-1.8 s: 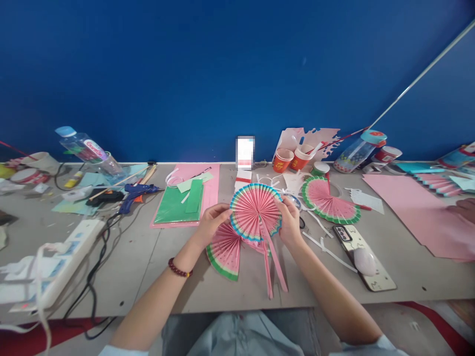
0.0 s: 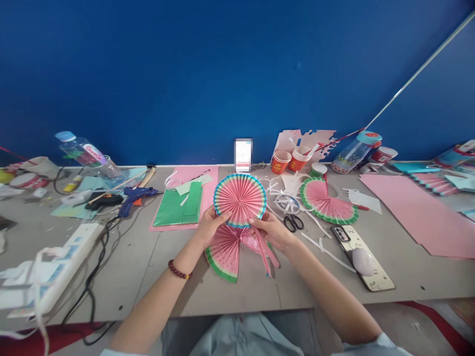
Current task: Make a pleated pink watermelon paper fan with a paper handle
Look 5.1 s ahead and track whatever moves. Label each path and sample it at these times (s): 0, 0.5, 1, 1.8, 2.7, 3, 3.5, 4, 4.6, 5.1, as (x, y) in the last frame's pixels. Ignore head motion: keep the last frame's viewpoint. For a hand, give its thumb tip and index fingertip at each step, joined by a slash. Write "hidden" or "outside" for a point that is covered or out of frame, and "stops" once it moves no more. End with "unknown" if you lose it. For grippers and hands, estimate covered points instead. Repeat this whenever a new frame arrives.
pink pleated fan with blue rim and paper handles: (240, 201) (243, 205) (247, 207) (245, 207) (241, 212) (253, 202) (238, 208) (224, 220) (235, 220) (242, 218)
left hand: (231, 213)/(229, 206) (234, 218)/(231, 210) (228, 213)/(218, 193) (246, 244)/(227, 196) (238, 226)/(239, 217) (241, 231)/(251, 224) (231, 225)/(236, 220) (201, 201)/(214, 190) (235, 222)/(230, 199) (248, 234)/(237, 199)
right hand: (250, 222)/(251, 216) (245, 225)/(248, 223) (262, 219)/(260, 211) (275, 219)/(263, 208) (251, 227)/(241, 209) (259, 217)/(250, 214) (244, 229)/(241, 216) (240, 237)/(236, 226) (247, 225)/(244, 217) (249, 223)/(246, 214)

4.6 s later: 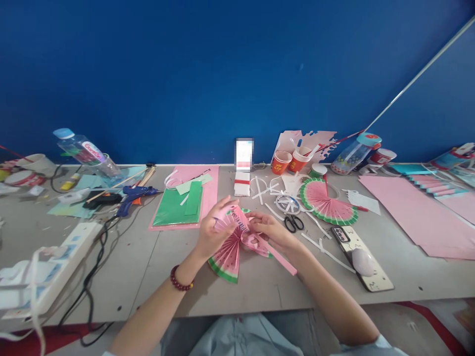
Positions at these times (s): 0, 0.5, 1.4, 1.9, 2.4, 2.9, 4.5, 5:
pink pleated fan with blue rim and paper handles: (236, 220) (244, 218) (243, 218) (241, 219) (241, 217) (241, 215) (244, 202) (235, 193)
left hand: (236, 222)/(231, 199) (249, 234)/(239, 199) (245, 223)/(238, 206) (239, 217)/(233, 203) (235, 214)/(228, 200) (237, 215)/(233, 208) (227, 206)/(224, 195) unknown
right hand: (248, 225)/(244, 217) (251, 223)/(247, 214) (249, 222)/(251, 222) (248, 219)/(245, 216) (248, 220)/(249, 216) (249, 219)/(250, 216) (264, 204)/(261, 201) (257, 217)/(254, 203)

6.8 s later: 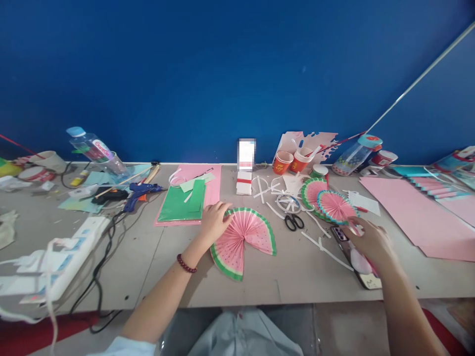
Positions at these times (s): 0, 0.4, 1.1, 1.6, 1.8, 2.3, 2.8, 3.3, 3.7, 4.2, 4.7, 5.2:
pleated pink watermelon fan with green rim: (243, 237) (244, 228) (244, 217) (243, 219) (243, 209) (246, 222) (246, 221) (248, 211) (245, 214) (243, 218) (242, 216) (244, 220)
left hand: (232, 214)/(233, 206) (231, 207)/(228, 196) (222, 201)/(220, 195) (218, 203)/(235, 202) (197, 202)/(235, 202) (215, 201)/(231, 205) (216, 201)/(231, 205) (244, 218)/(247, 216) (243, 217)/(245, 217) (238, 221)/(241, 224) (238, 218)/(241, 222) (243, 223)/(244, 225)
right hand: (342, 226)/(346, 222) (291, 218)/(290, 205) (266, 216)/(265, 216) (264, 218)/(265, 217) (269, 214)/(266, 213) (271, 214)/(271, 218) (272, 214)/(270, 218) (265, 216)/(265, 221) (261, 218)/(260, 225) (255, 221)/(259, 229) (260, 220)/(256, 221) (261, 219)/(257, 221)

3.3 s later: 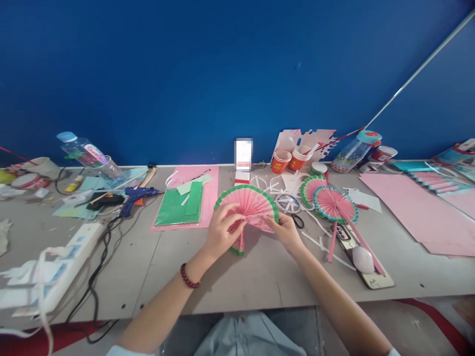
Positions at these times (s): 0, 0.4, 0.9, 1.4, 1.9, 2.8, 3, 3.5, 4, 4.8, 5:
left hand: (242, 221)/(245, 218) (241, 219)/(243, 219) (237, 223)/(240, 227) (236, 221)/(239, 225) (241, 225)/(242, 228) (237, 223)/(241, 227) (238, 223)/(241, 227) (244, 222)/(245, 224) stops
right hand: (263, 217)/(264, 222) (259, 219)/(259, 226) (254, 223)/(259, 231) (259, 221)/(255, 223) (259, 221)/(256, 223) (258, 221)/(259, 224) (259, 220)/(260, 223) (260, 220)/(259, 222) (258, 220)/(259, 223) (261, 219)/(263, 214) (265, 215)/(267, 221)

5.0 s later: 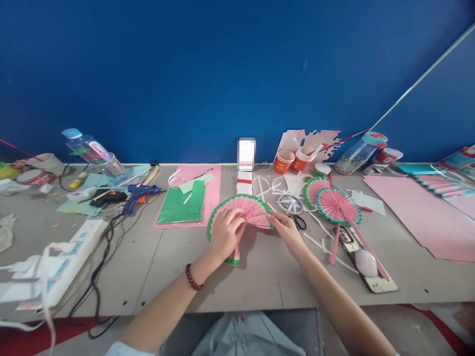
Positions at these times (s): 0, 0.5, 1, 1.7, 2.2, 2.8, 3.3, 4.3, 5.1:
pleated pink watermelon fan with green rim: (243, 218) (243, 217) (242, 222) (243, 220) (243, 218) (244, 219) (244, 219) (251, 224) (249, 226)
left hand: (244, 221)/(246, 224) (243, 222)/(246, 224) (247, 225)/(249, 226) (248, 224)/(248, 226) (250, 231)/(252, 219) (252, 231)/(251, 214) (252, 231)/(251, 213) (217, 209)/(220, 205) (208, 204)/(212, 202)
right hand: (267, 215)/(269, 222) (262, 222)/(267, 206) (259, 223)/(257, 221) (263, 221)/(262, 221) (267, 220)/(265, 218) (265, 228)/(263, 231) (260, 230)/(257, 232) (275, 227)/(270, 228) (256, 222)/(249, 222)

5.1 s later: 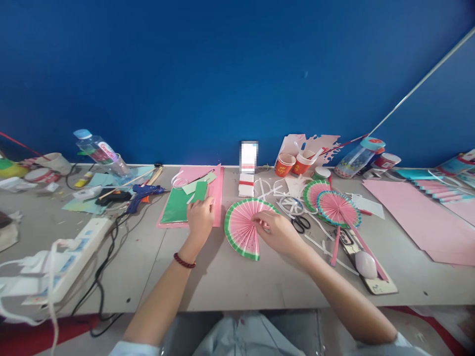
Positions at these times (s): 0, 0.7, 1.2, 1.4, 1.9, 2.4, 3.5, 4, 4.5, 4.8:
pink paper sheet: (204, 193) (205, 194) (205, 194) (205, 194) (211, 192) (208, 183) (227, 172) (247, 181) (247, 191) (248, 193)
left hand: (211, 204)/(214, 203) (221, 211)/(216, 207) (221, 210)/(216, 201) (218, 210)/(217, 206) (213, 205)/(211, 210) (211, 200)/(215, 201) (212, 198)/(214, 195) (224, 200)/(224, 205) (224, 201)/(225, 203) (222, 199)/(223, 199)
right hand: (258, 222)/(251, 222) (224, 199)/(222, 200) (227, 201)/(223, 201) (227, 201)/(223, 201) (216, 193)/(218, 203) (215, 193)/(214, 197) (248, 167)/(244, 172) (282, 182)/(279, 184) (283, 200)/(280, 187) (283, 207)/(277, 196)

